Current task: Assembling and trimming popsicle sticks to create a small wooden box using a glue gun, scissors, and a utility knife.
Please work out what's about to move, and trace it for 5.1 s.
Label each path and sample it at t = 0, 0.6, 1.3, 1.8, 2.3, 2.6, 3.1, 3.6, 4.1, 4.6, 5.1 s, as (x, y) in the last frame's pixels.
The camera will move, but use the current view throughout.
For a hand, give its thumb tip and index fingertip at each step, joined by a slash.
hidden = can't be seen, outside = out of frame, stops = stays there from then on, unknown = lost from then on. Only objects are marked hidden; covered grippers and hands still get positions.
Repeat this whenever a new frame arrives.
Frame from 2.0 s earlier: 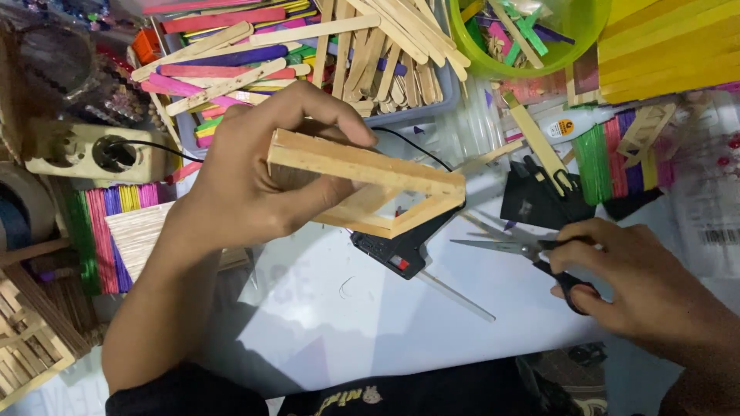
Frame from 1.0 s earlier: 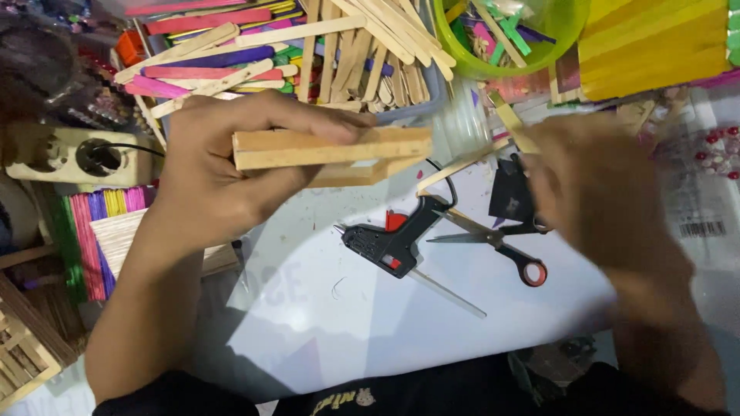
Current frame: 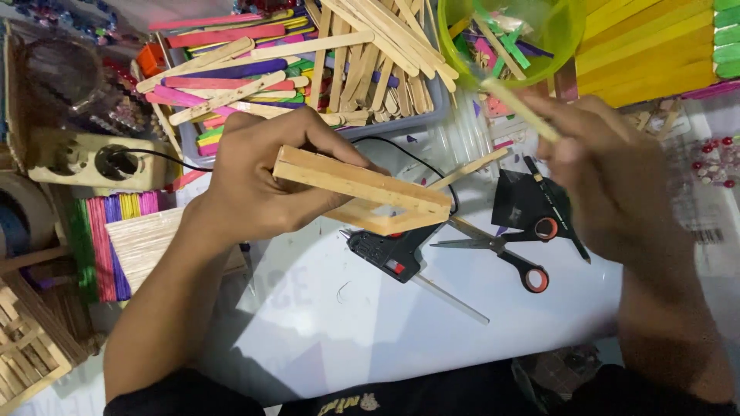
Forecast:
wooden popsicle-stick box: (364, 194) (379, 198) (397, 275) (388, 205) (370, 263) (397, 241) (394, 249) (384, 259) (383, 275) (375, 277) (381, 271)
pale yellow utility knife: (526, 113) (486, 163) (497, 172) (552, 151) (456, 217) (464, 209) (460, 214) (458, 218) (454, 225) stops
left hand: (351, 173)/(358, 160) (371, 187)/(365, 172) (416, 260)/(448, 199) (370, 182)/(380, 167) (380, 176)/(406, 170) (379, 238)/(396, 190) (371, 236)/(360, 217) (379, 236)/(381, 217) (373, 253)/(371, 240) (370, 258)/(364, 247) (377, 259)/(363, 245)
right hand: (549, 138)/(525, 91) (470, 211)/(481, 182) (482, 234)/(466, 221) (540, 183)/(520, 159) (470, 222)/(463, 217) (479, 213)/(469, 213) (477, 218)/(461, 221) (487, 218)/(461, 225) (491, 230)/(459, 239) (480, 226)/(459, 241) (477, 228)/(457, 238)

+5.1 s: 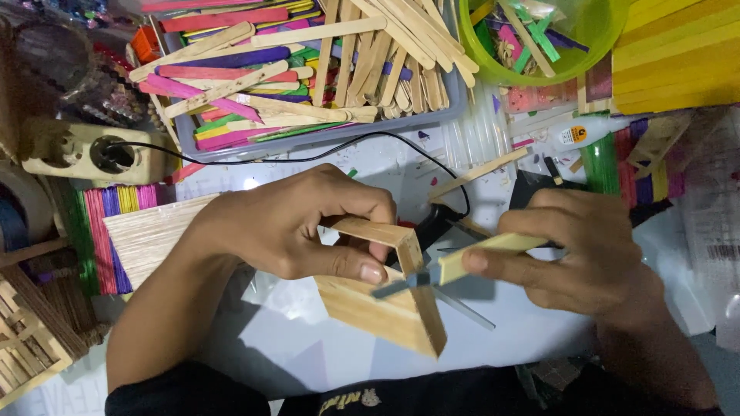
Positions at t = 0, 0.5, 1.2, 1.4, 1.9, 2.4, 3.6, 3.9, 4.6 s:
wooden popsicle-stick box: (384, 292) (382, 296) (379, 297) (384, 297) (382, 295) (383, 295) (405, 234) (412, 243) (440, 257)
pale yellow utility knife: (465, 260) (472, 266) (470, 264) (466, 264) (471, 267) (471, 269) (586, 183) (544, 193) (545, 208)
left hand: (381, 279)/(365, 261) (372, 283)/(367, 266) (375, 282)/(370, 265) (382, 284)/(377, 268) (378, 286)/(365, 266) (379, 284)/(371, 266) (397, 215)/(394, 199) (411, 226)/(399, 194) (420, 192)/(420, 196)
right hand: (490, 240)/(468, 253) (498, 253)/(477, 259) (491, 249)/(474, 256) (492, 242)/(474, 254) (505, 249)/(478, 258) (499, 253)/(479, 259) (584, 210)/(553, 204) (515, 199)/(520, 195) (472, 217)/(467, 203)

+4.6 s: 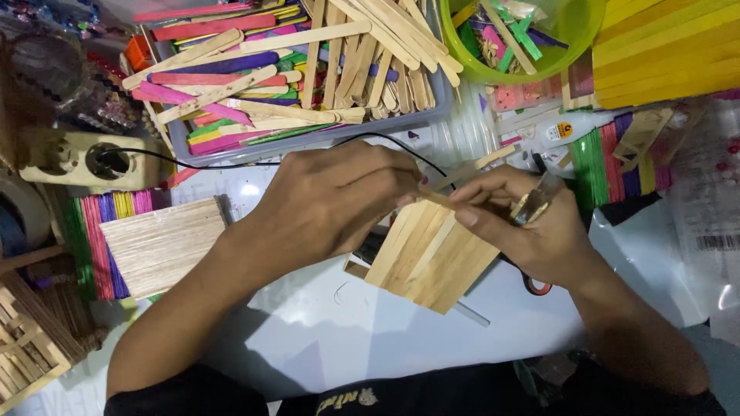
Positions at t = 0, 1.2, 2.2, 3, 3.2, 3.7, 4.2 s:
wooden popsicle-stick box: (430, 252) (427, 262) (429, 266) (413, 198) (382, 143) (354, 105) (315, 89)
pale yellow utility knife: (532, 202) (522, 220) (535, 210) (561, 167) (532, 155) (533, 127) (522, 139)
left hand: (407, 188)/(407, 192) (379, 170)/(386, 179) (378, 190)/(384, 195) (367, 164)/(383, 144) (330, 116)/(334, 94) (276, 72)/(264, 73) (218, 63)/(217, 44)
right hand: (462, 213)/(456, 199) (455, 227)/(448, 214) (466, 218)/(455, 211) (535, 175)/(531, 153) (522, 165)/(511, 149) (529, 148)/(538, 71) (541, 169)/(510, 100)

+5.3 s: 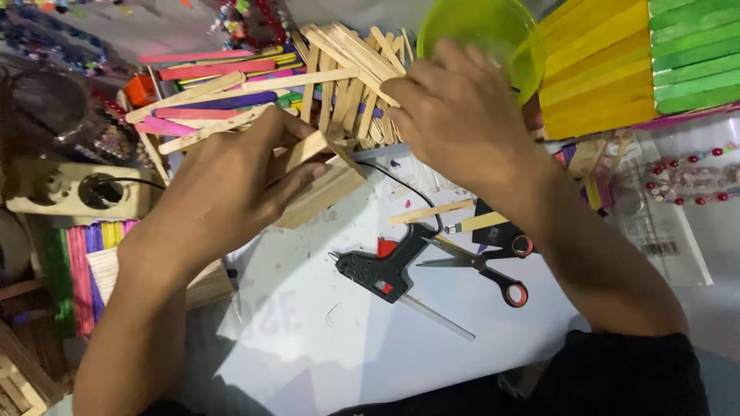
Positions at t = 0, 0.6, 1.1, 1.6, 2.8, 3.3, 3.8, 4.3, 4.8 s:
wooden popsicle-stick box: (318, 179) (314, 185) (312, 212) (317, 199) (390, 182) (383, 183) (376, 161) (400, 184) (397, 188)
plain wooden popsicle stick: hidden (360, 70) (348, 67) (339, 144) (389, 161) (379, 150) (371, 126) (397, 161) (402, 168)
left hand: (316, 172)/(298, 141) (294, 166)/(325, 139) (311, 187)/(317, 169) (307, 157)/(310, 139) (365, 174)/(358, 87) (354, 144)/(352, 103) (331, 123)/(326, 80) (354, 154)/(351, 103) (359, 163)/(347, 123)
right hand: (391, 110)/(392, 85) (417, 97)/(420, 93) (394, 98)/(385, 68) (400, 175)/(404, 150) (444, 157)/(441, 148) (363, 211)/(380, 193) (648, 145)/(645, 120) (562, 162)/(576, 131) (459, 171)/(469, 155)

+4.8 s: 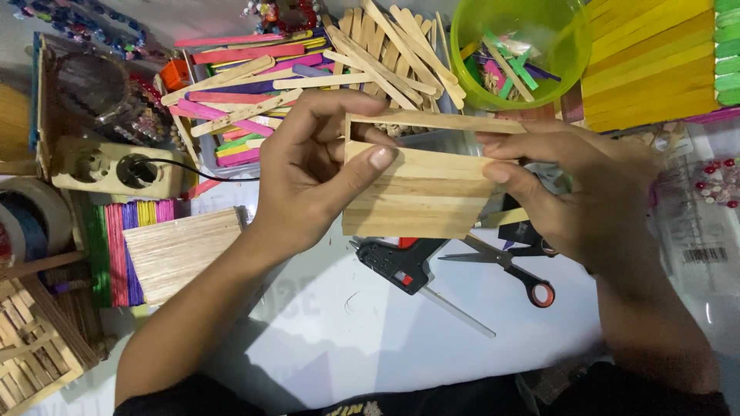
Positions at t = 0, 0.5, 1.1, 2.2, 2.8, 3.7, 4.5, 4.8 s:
wooden popsicle-stick box: (422, 179) (427, 173) (416, 184) (418, 186) (422, 192) (426, 185) (230, 107) (260, 121)
plain wooden popsicle stick: (428, 158) (432, 159) (421, 153) (425, 155) (425, 161) (433, 154) (326, 89) (268, 53)
left hand: (384, 151)/(374, 109) (394, 155)/(389, 116) (390, 144)/(387, 105) (394, 145)/(393, 100) (393, 151)/(391, 121) (390, 152)/(393, 103) (84, 30)/(148, 31) (146, 36)/(163, 70)
right hand: (488, 163)/(500, 147) (485, 164)/(501, 150) (519, 155)/(491, 153) (470, 178)/(480, 157) (477, 171)/(485, 162) (486, 158)/(490, 150) (380, 89)/(393, 56) (409, 120)/(416, 105)

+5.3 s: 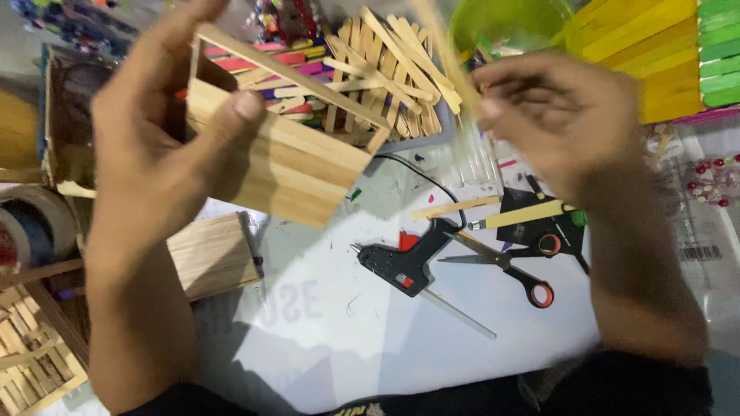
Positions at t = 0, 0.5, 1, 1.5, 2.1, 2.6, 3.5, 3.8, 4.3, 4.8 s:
wooden popsicle-stick box: (289, 144) (385, 179) (387, 173) (395, 177) (397, 178) (398, 180) (399, 186) (396, 188) (411, 167) (128, 92)
plain wooden popsicle stick: (445, 55) (391, 153) (393, 146) (397, 148) (397, 149) (398, 150) (394, 154) (394, 153) (415, 147) (408, 110)
left hand: (254, 93)/(223, 7) (374, 146)/(354, 60) (354, 125)/(350, 67) (355, 130)/(349, 82) (329, 128)/(349, 99) (327, 132)/(345, 102) (337, 140)/(349, 118) (308, 139)/(354, 110) (384, 152)/(370, 73) outside/(2, 23)
right hand: (476, 120)/(470, 92) (456, 180)/(443, 166) (460, 167)/(459, 143) (465, 164)/(467, 148) (468, 158)/(465, 150) (491, 148)/(471, 144) (461, 161)/(465, 146) (459, 162)/(463, 152) (468, 152)/(470, 140) (459, 120)/(459, 113)

